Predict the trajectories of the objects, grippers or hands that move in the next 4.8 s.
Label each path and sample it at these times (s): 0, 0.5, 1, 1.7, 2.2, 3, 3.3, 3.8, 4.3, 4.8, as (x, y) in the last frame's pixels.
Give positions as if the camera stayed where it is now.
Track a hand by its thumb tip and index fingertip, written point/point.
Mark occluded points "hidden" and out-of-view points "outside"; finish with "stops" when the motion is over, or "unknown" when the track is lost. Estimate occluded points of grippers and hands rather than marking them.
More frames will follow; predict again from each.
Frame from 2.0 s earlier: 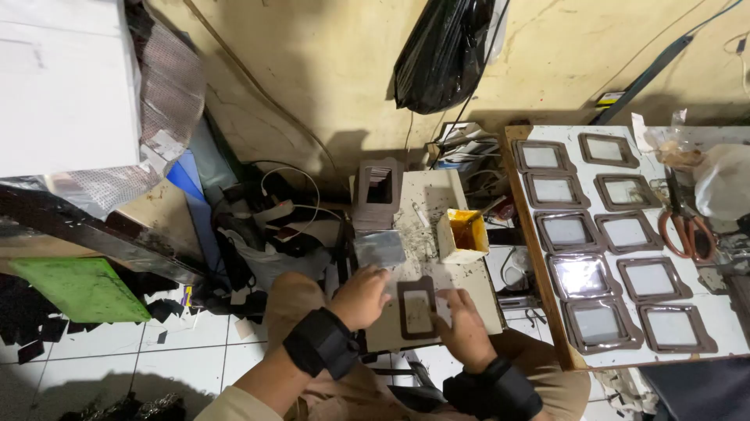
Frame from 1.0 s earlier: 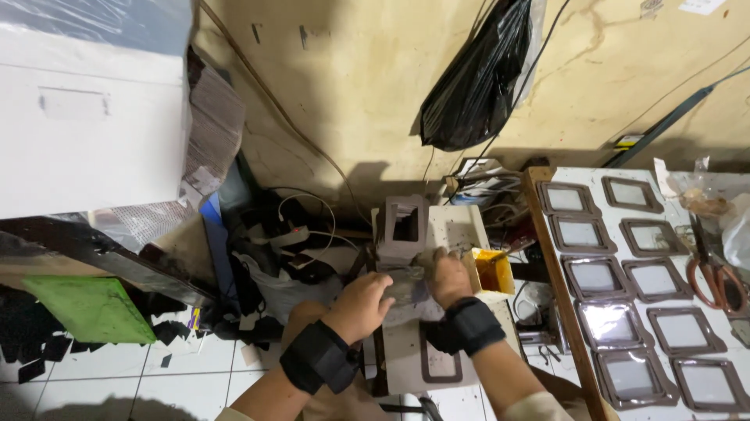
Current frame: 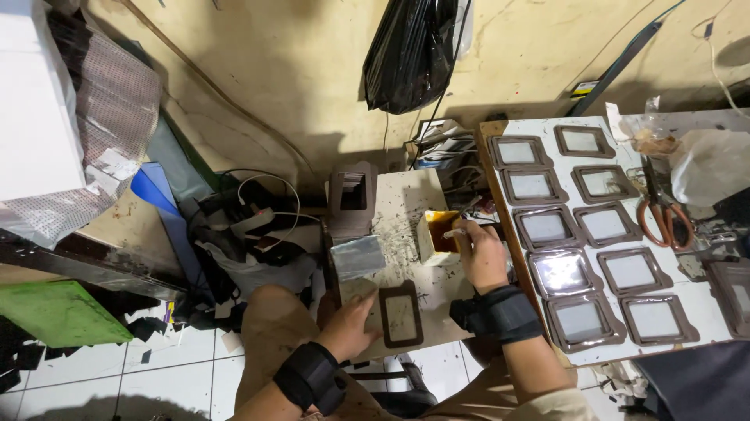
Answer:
small white glue applicator: (455, 233) (449, 232) (458, 238) (424, 303) (429, 298) (401, 285) (399, 287) (400, 284) (393, 284) (392, 282)
left hand: (377, 331)/(375, 288) (380, 335)/(379, 287) (379, 331)/(378, 285) (384, 329)/(382, 283) (383, 320)/(385, 277) (378, 312)/(382, 272) (372, 301)/(382, 278) stops
right hand: (459, 237)/(457, 226) (453, 233)/(448, 229) (467, 239)/(464, 227) (430, 301)/(427, 291) (438, 295)/(435, 287) (408, 283)/(404, 274) (407, 287)/(403, 279) (405, 285)/(402, 278) (399, 284)/(397, 277) (399, 284)/(397, 276)

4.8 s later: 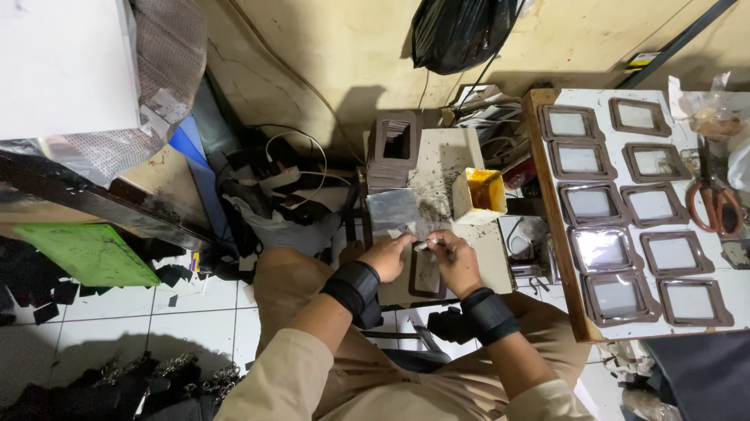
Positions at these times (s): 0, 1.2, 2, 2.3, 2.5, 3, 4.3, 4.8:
small white glue applicator: (424, 244) (421, 252) (422, 277) (461, 247) (494, 206) (484, 194) (415, 258) (414, 257)
left hand: (403, 258)/(413, 239) (403, 258)/(413, 241) (404, 262)/(412, 238) (411, 285)/(410, 230) (405, 294)/(403, 240) (417, 294)/(425, 257) (395, 264)/(396, 246) (394, 268)/(397, 246)
right hand: (430, 248)/(428, 240) (425, 254)/(423, 247) (421, 283)/(422, 289) (472, 252)/(465, 250) (497, 215)/(496, 205) (487, 195)/(484, 189) (420, 260)/(416, 251) (415, 258)/(414, 251)

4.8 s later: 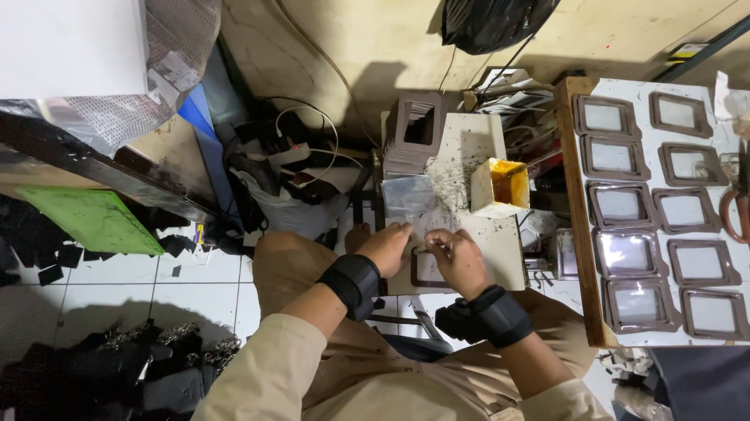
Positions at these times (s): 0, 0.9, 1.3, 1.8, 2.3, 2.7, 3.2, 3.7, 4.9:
small white glue applicator: (427, 247) (422, 267) (428, 275) (520, 188) (506, 186) (516, 191) (445, 241) (432, 240) (427, 269)
left hand: (404, 256)/(408, 233) (405, 250)/(411, 233) (409, 255)/(410, 235) (424, 274)/(430, 272) (422, 266)/(426, 250) (420, 266)/(419, 233) (417, 259)/(421, 228) (418, 260)/(420, 231) (412, 280)/(416, 236)
right hand: (428, 248)/(427, 241) (424, 268)/(420, 264) (434, 274)/(429, 267) (529, 196)/(533, 188) (512, 189)/(510, 180) (524, 191)/(521, 183) (452, 245)/(447, 234) (438, 241)/(436, 231) (430, 270)/(427, 265)

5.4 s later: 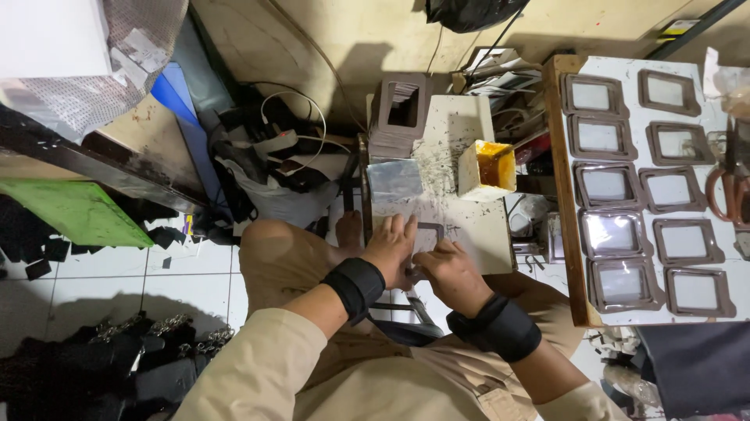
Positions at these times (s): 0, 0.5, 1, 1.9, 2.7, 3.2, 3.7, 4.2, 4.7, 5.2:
brown card-holder frame: (425, 250) (420, 246) (431, 260) (426, 245) (424, 246) (425, 246) (426, 247) (427, 243) (443, 258) (424, 254)
small white glue applicator: (414, 270) (492, 184) (503, 166) (491, 169) (420, 227) (416, 226) (416, 243) (448, 229) (487, 213) (491, 191)
left hand: (407, 278)/(415, 212) (400, 279)/(424, 246) (404, 277)/(419, 265) (395, 239)/(392, 229) (395, 237)/(394, 214) (394, 228)/(399, 221) (395, 231)/(398, 220) (397, 230)/(397, 216) (418, 242)/(420, 236) (440, 224)/(449, 229)
right hand: (421, 267)/(417, 263) (492, 191)/(491, 179) (509, 170)/(512, 161) (498, 168)/(495, 159) (424, 229)/(420, 221) (417, 228)/(415, 220) (415, 243)/(415, 242) (415, 252)/(409, 254) (493, 217)/(495, 214) (498, 196)/(495, 183)

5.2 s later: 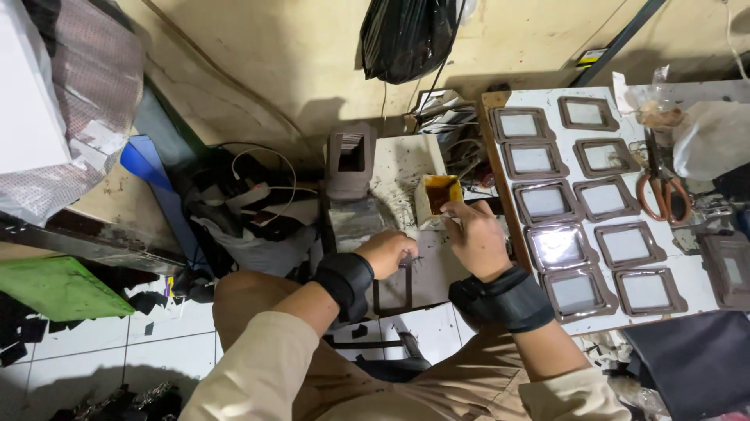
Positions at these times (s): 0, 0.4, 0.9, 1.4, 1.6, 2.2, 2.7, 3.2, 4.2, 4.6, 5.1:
small white glue applicator: (439, 218) (443, 209) (452, 203) (451, 203) (448, 204) (452, 198) (445, 192) (427, 184) (415, 192) (417, 193) (410, 194)
clear plastic sheet: hidden hidden hidden hidden (354, 220) (363, 217) (387, 222) (395, 211) (389, 203) stops
left hand: (403, 254)/(413, 257) (388, 239)/(403, 232) (348, 171)/(329, 163) (351, 221)/(335, 210) (349, 232)/(332, 206) (359, 220)/(354, 209) (377, 228)/(375, 219) (383, 239)/(379, 231) (385, 242)/(384, 242) (388, 250)/(385, 239) (385, 241)/(381, 233)
right hand: (447, 222)/(442, 211) (448, 213)/(446, 201) (461, 209)/(460, 199) (458, 207)/(457, 198) (457, 210)/(457, 199) (461, 202)/(461, 198) (430, 214)/(434, 207) (385, 225)/(419, 177) (388, 229)/(412, 184) (389, 228)/(414, 182) (384, 230)/(407, 183)

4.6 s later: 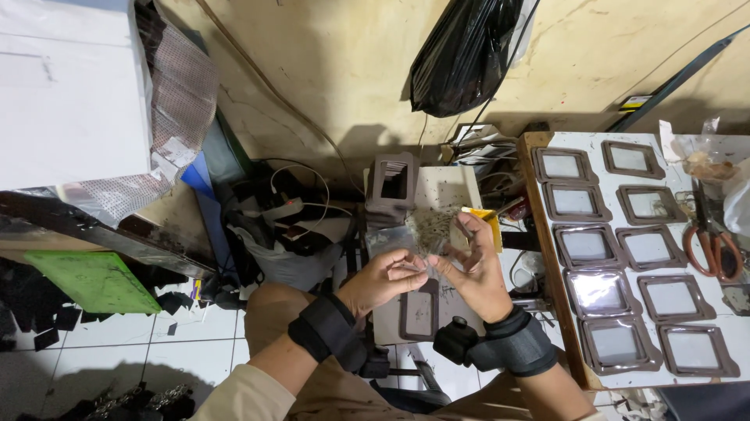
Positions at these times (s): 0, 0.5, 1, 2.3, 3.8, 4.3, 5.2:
small white glue applicator: (462, 227) (455, 227) (453, 227) (444, 232) (485, 229) (505, 227) (482, 234)
clear plastic sheet: (431, 236) (430, 235) (429, 235) (424, 244) (405, 235) (434, 261) (419, 279)
left hand: (425, 280)/(421, 268) (424, 272)/(419, 262) (421, 271)/(418, 262) (422, 280)/(419, 266) (411, 233)/(403, 233) (426, 261)/(426, 253) (414, 270)/(409, 268)
right hand: (430, 260)/(459, 215) (425, 261)/(452, 216) (428, 261)/(451, 219) (426, 264)/(442, 224) (462, 255)/(484, 217) (512, 232)/(515, 217) (481, 235)/(482, 227)

